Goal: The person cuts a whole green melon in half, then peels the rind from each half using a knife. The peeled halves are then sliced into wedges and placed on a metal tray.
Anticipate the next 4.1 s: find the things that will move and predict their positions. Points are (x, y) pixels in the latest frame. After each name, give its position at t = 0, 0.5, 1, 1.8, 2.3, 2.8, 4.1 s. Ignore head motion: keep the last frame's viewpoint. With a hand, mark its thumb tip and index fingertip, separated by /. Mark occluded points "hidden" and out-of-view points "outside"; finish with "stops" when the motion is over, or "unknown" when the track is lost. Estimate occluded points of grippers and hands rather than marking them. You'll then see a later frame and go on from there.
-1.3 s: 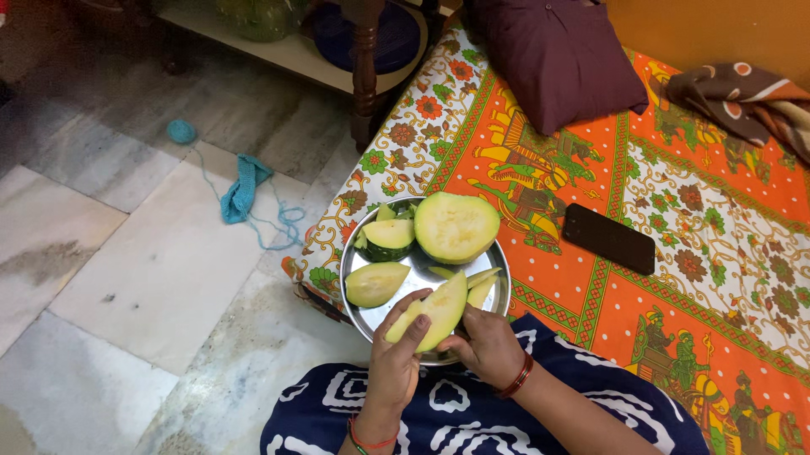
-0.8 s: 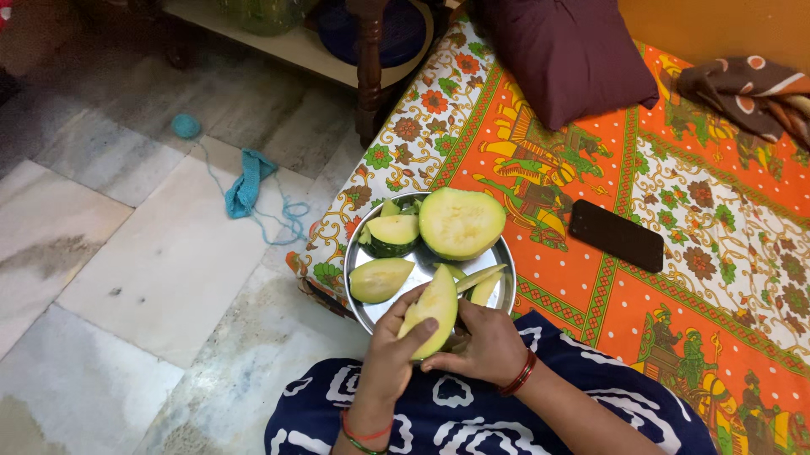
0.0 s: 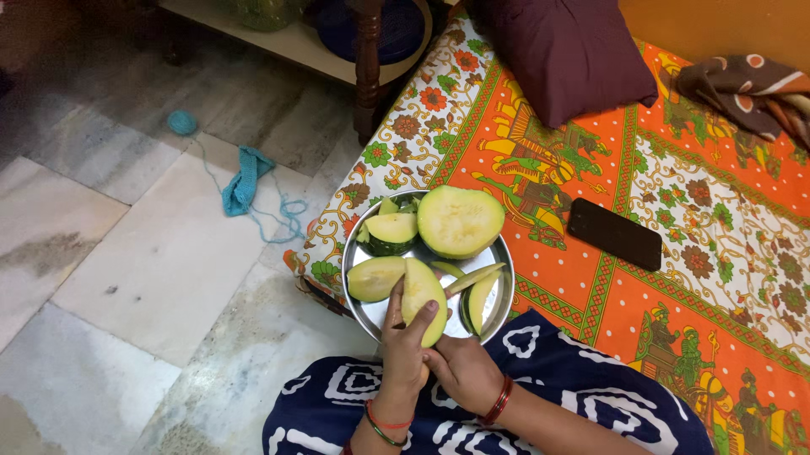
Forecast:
dark-bladed kitchen knife: hidden (429, 306) (480, 273) (496, 257) (497, 256) (505, 249) (446, 356)
pale green melon wedge: (424, 301) (401, 288) (396, 296) (468, 279) (477, 283) (473, 240) (473, 240)
melon slice with dark rind: (478, 301) (478, 301) (478, 301) (478, 301) (497, 322) (492, 309) (499, 237)
thin melon sliver: (475, 278) (475, 278) (475, 278) (462, 320) (483, 301) (458, 306) hidden
pale green melon wedge: (375, 278) (375, 278) (375, 278) (375, 278) (375, 278) (375, 278) (392, 293)
left hand: (434, 304)/(419, 273) (395, 293)/(393, 266) (401, 310)/(396, 278) (453, 314)/(449, 284) (476, 288)/(477, 270) (431, 292)/(428, 272) (404, 300)/(405, 281)
right hand: (424, 356)/(428, 356) (434, 335)/(448, 335) (495, 302)/(482, 263) (494, 280)/(505, 273) (485, 292)/(497, 276) (493, 282)/(513, 259) (464, 356)/(453, 348)

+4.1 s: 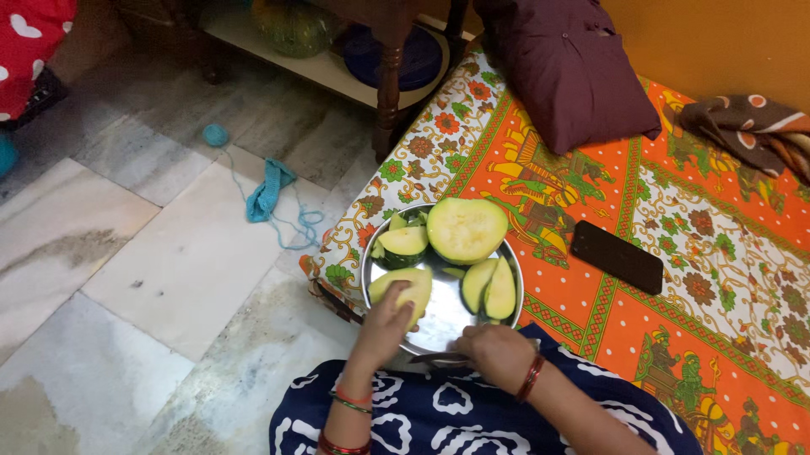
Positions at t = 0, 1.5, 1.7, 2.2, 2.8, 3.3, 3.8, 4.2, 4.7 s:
dark-bladed kitchen knife: (449, 359) (484, 310) (484, 312) (485, 317) (481, 306) (478, 306) (481, 312) stops
pale green melon wedge: (401, 291) (442, 305) stops
left hand: (411, 303)/(413, 286) (442, 316)/(440, 299) (443, 319)/(441, 303) (445, 320)/(442, 308) (444, 318)/(443, 304) (449, 319)/(447, 304) (450, 319)/(448, 303) (446, 315)/(447, 298) (455, 310)/(453, 291)
right hand: (466, 360)/(456, 352) (479, 297)/(483, 325) (477, 296)/(487, 328) (474, 295)/(498, 333) (476, 299)/(488, 328) (476, 299)/(491, 332) (476, 296)/(496, 333) (479, 296)/(495, 331) (472, 301)/(492, 332)

